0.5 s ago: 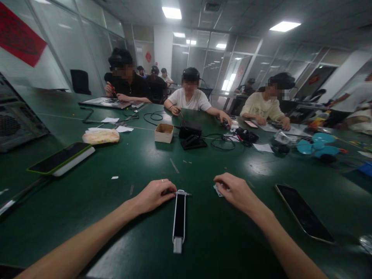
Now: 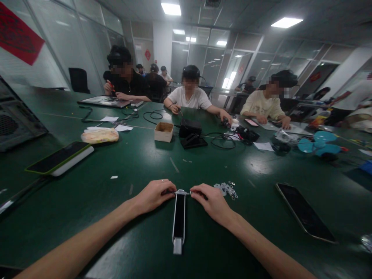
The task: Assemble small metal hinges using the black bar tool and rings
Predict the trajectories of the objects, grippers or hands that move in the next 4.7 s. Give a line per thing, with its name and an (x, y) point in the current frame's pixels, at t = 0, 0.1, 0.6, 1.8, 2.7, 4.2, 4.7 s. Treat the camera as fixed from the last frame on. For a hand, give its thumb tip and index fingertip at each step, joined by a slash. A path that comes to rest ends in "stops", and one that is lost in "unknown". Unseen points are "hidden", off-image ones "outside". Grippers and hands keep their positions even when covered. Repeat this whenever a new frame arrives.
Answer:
right hand: (193, 195)/(190, 193) (192, 195)/(189, 194) (191, 198)/(187, 195) (190, 198)/(186, 196) (190, 197)/(187, 196) (236, 180)/(234, 182) (223, 180)/(222, 184)

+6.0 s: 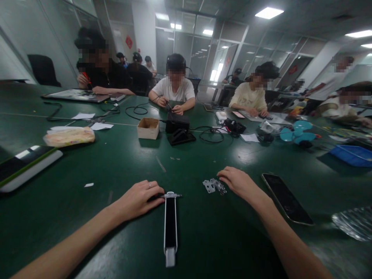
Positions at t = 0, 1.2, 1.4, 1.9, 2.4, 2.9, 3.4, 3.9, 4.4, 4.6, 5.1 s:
black bar tool with silver frame: (170, 226) (169, 234) (169, 233) (171, 227) stops
small metal ring: hidden (173, 205) (173, 206) (179, 197) stops
left hand: (162, 199)/(164, 196) (173, 213)/(176, 206) (169, 212)/(172, 205) (158, 201)/(159, 198) (159, 200)/(161, 197) (159, 200)/(160, 197) (161, 198)/(161, 197) (163, 199)/(159, 201) (163, 199)/(158, 201) (163, 197)/(159, 200) (163, 201)/(159, 199)
right hand: (221, 177)/(218, 177) (175, 208)/(174, 215) (175, 206)/(173, 210) (182, 198)/(179, 199) stops

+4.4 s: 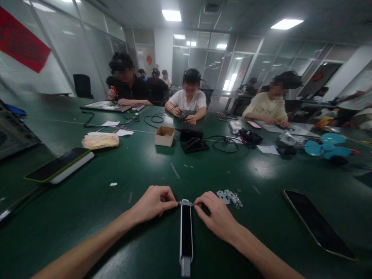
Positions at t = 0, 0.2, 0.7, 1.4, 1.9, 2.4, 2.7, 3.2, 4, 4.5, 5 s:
right hand: (197, 206)/(194, 206) (197, 206)/(195, 207) (197, 207)/(194, 208) (197, 208)/(195, 209) (197, 208)/(194, 209) (196, 208)/(194, 209) (197, 208)/(194, 209) (242, 185)/(238, 185) (241, 189)/(239, 190) (237, 192)/(234, 194) (240, 193)/(238, 196)

